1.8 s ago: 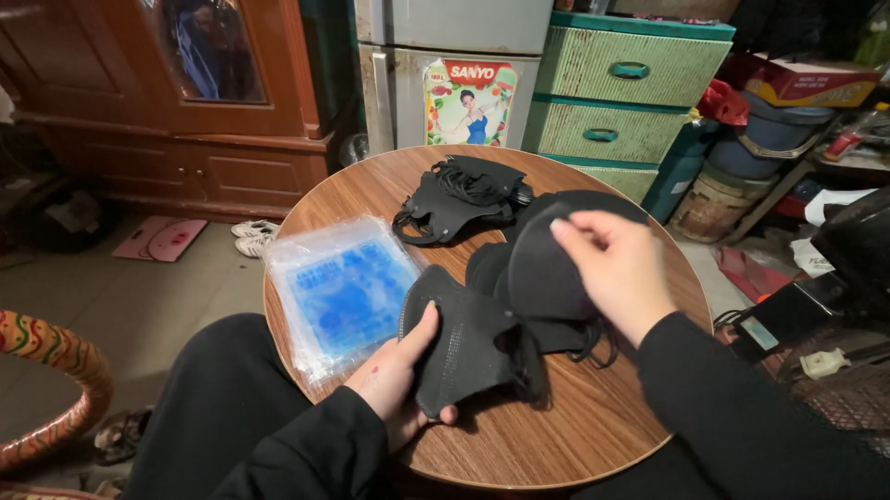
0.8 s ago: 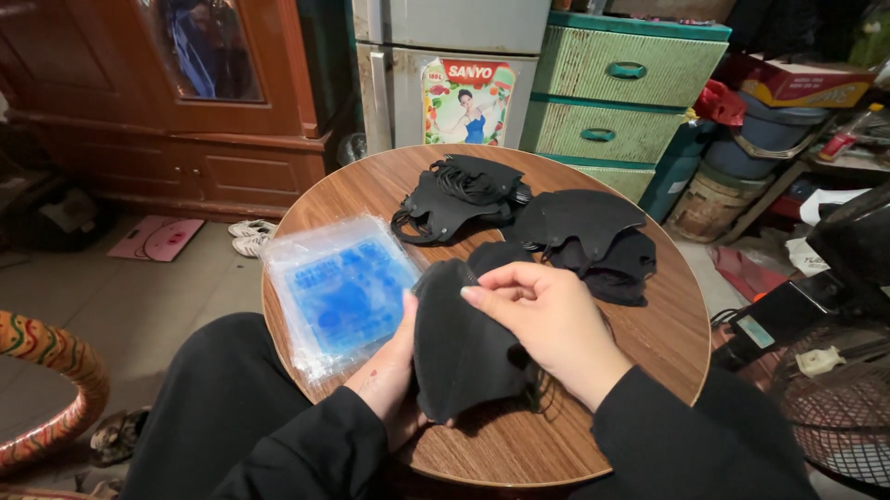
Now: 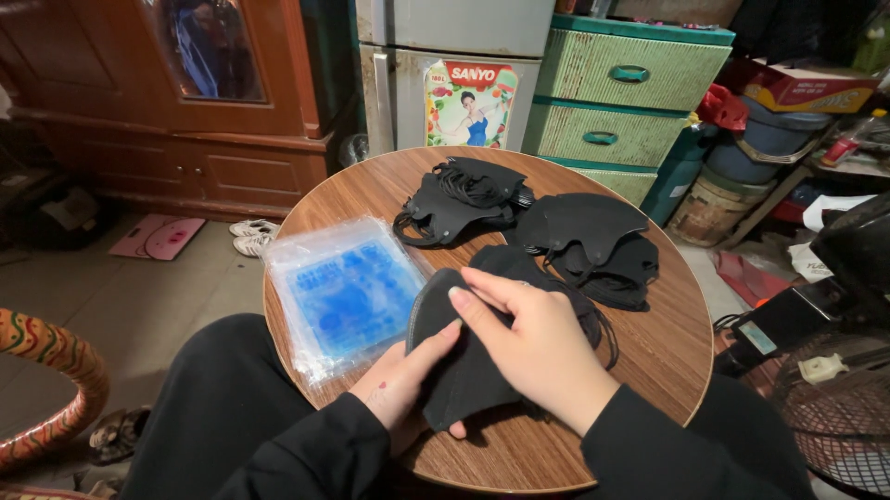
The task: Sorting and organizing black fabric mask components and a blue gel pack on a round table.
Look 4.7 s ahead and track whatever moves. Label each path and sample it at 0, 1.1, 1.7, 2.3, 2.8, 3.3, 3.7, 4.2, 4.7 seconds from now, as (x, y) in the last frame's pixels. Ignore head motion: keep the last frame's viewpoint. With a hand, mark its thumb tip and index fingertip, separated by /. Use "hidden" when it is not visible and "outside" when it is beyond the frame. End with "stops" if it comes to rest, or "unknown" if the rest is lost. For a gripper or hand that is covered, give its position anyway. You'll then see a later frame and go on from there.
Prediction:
stack of black face masks: (466, 358) (472, 371) (469, 344) (486, 384) (487, 363) stops
left hand: (463, 320)/(491, 352) (452, 309)/(470, 381) (430, 293)/(482, 337) (468, 328)/(485, 384) (460, 312)/(486, 366) (457, 308)/(483, 372) (460, 310)/(481, 376) (458, 309)/(489, 364) (460, 310)/(487, 371)
right hand: (458, 300)/(459, 270) (441, 324)/(455, 248) (539, 354)/(535, 352) (451, 320)/(429, 286) (512, 280)/(525, 244) (528, 315)/(551, 272) (529, 318)/(544, 296) (530, 318)/(547, 283) (531, 317)/(549, 292)

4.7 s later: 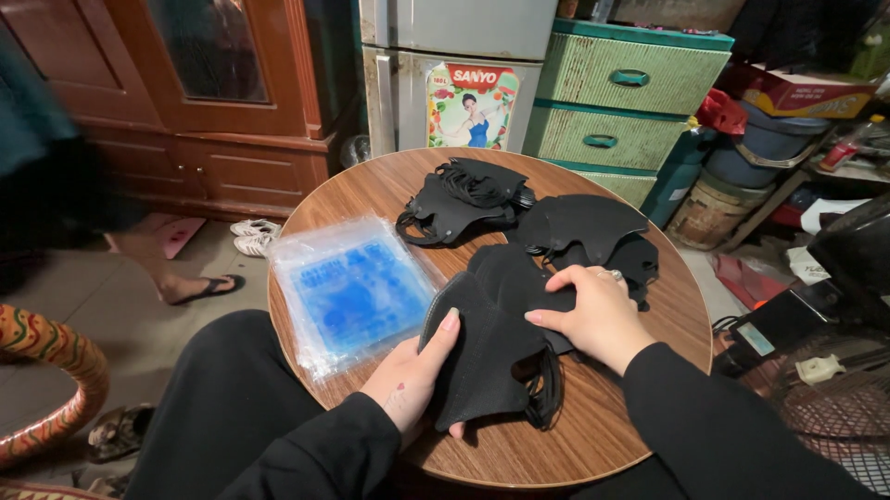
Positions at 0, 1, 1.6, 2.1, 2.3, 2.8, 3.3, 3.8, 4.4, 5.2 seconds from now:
stack of black face masks: (487, 354) (482, 352) (471, 360) (472, 358) (472, 359) (471, 357) (471, 360) (484, 344) (489, 370) (512, 337)
black face mask: (526, 285) (541, 294) (511, 288) (469, 342) (469, 343) (469, 348) (469, 354) hidden hidden hidden
left hand: (460, 307)/(487, 367) (450, 301)/(490, 350) (440, 294)/(492, 345) (390, 285)/(490, 315) (399, 283)/(494, 315) (465, 323)/(489, 336) (473, 327)/(483, 359) (474, 323)/(492, 359) (490, 348)/(471, 389) (373, 328)/(360, 300)
right hand: (530, 316)/(548, 292) (550, 273)/(561, 290) (529, 262)/(526, 250) (482, 306)/(484, 298) (479, 306)/(481, 299) (484, 305)/(497, 285) (477, 315)/(472, 287) (561, 338)/(536, 319) (483, 328)/(507, 351) (530, 299)/(517, 291)

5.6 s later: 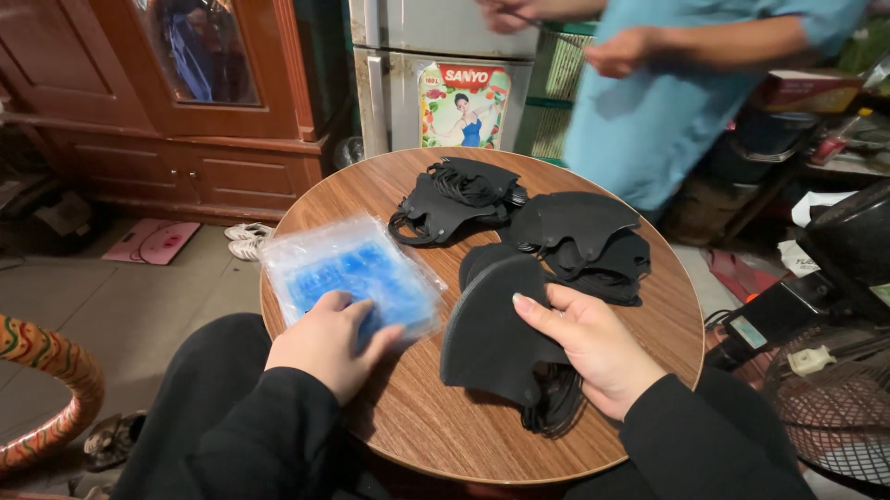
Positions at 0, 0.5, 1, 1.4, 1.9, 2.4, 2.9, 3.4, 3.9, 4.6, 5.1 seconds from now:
stack of black face masks: (503, 337) (501, 341) (459, 369) (518, 305) (515, 319) (508, 341) (508, 337) (487, 376) (496, 400) (502, 407) (514, 390)
clear plastic bag with blue print: (356, 285) (360, 277) (496, 271) (517, 233) (470, 236) (437, 267) (406, 207) (453, 265) (481, 262) (459, 287) (451, 288)
left hand: (396, 329)/(371, 308) (323, 273)/(337, 269) (459, 331)/(457, 310) (453, 334)/(458, 359) (438, 303)/(485, 339) (370, 274)/(407, 261) (381, 226)/(402, 198) (441, 312)/(469, 293) (451, 321)/(471, 284) (447, 327)/(474, 307) (455, 330)/(480, 285)
right hand: (518, 299)/(505, 294) (519, 303)/(498, 306) (489, 323)/(467, 310) (540, 266)/(514, 271) (548, 277)/(517, 274) (529, 303)/(510, 307) (518, 304)/(510, 294) (484, 365)/(465, 292) (489, 359)/(477, 306) (502, 375)/(477, 328) (503, 342)/(474, 338)

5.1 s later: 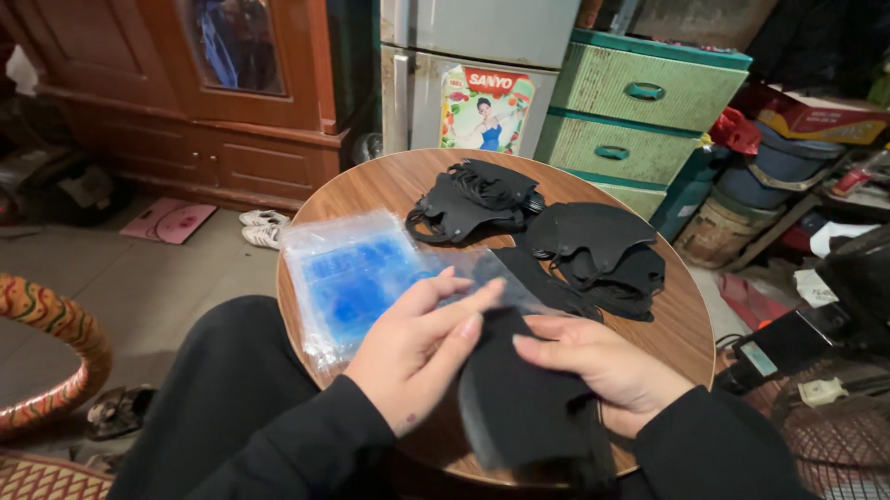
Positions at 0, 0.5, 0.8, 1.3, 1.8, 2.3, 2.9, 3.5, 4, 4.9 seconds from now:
stack of black face masks: (521, 392) (524, 340) (518, 340) (494, 296) (514, 298) (567, 304) (524, 373) (469, 294) (516, 335) (511, 333)
clear plastic bag with blue print: (473, 282) (474, 281) (464, 288) (499, 296) (519, 307) (589, 312) (524, 369) (475, 280) (529, 317) (503, 319)
left hand: (470, 326)/(497, 284) (498, 363)/(525, 326) (475, 330)/(496, 301) (545, 393)/(569, 364) (585, 450)/(599, 389) (410, 277)/(495, 324) (489, 335)/(483, 360) (420, 292)/(438, 286) (446, 296)/(488, 305) (479, 317)/(495, 308)
right hand: (515, 343)/(484, 337) (531, 293)/(512, 304) (525, 307)/(495, 306) (513, 314)/(499, 304) (521, 296)/(515, 308) (583, 286)/(571, 253) (507, 358)/(493, 335) (538, 355)/(527, 323) (567, 282)/(559, 297) (563, 333)/(541, 321)

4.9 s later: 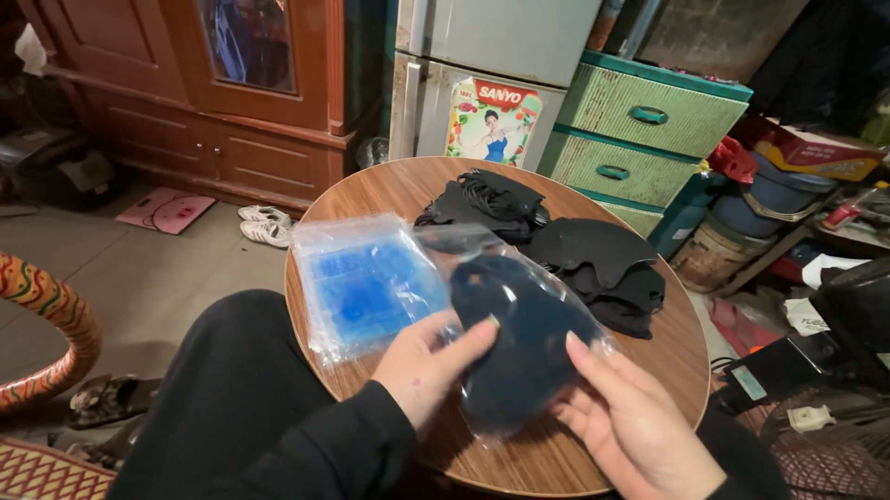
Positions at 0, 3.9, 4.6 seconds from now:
left hand: (491, 323)/(504, 315) (461, 336)/(473, 351) (454, 329)/(473, 343)
right hand: (570, 343)/(547, 331) (809, 487)/outside (614, 317)/(577, 347)

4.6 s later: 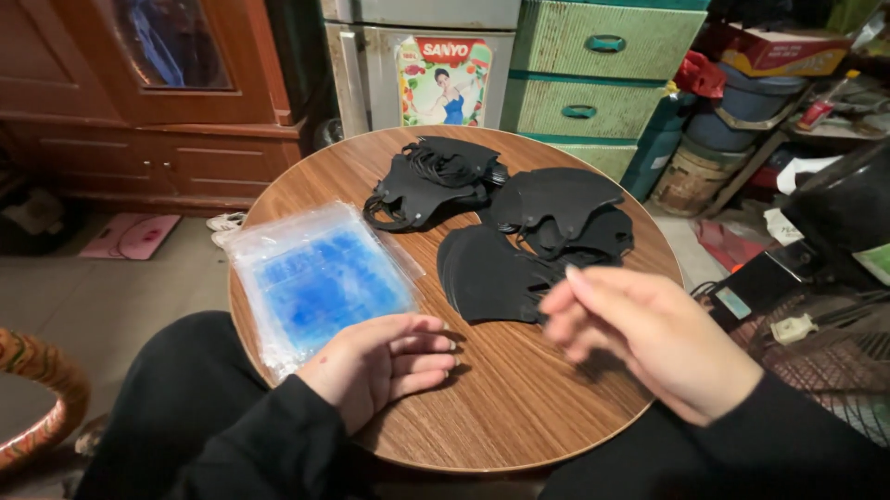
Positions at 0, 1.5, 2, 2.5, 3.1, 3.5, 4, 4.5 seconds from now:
black face mask: (494, 275) (494, 275) (494, 275) (512, 283) stops
left hand: (413, 318)/(439, 328) (422, 249)/(413, 258) (490, 265)/(446, 242) (475, 252)/(446, 247) (472, 250)/(444, 252) (468, 250)/(441, 258) (467, 251)/(440, 260) (472, 254)/(445, 268)
right hand: (574, 277)/(542, 314) (602, 405)/(581, 410) (608, 400)/(585, 402) (618, 398)/(593, 399) stops

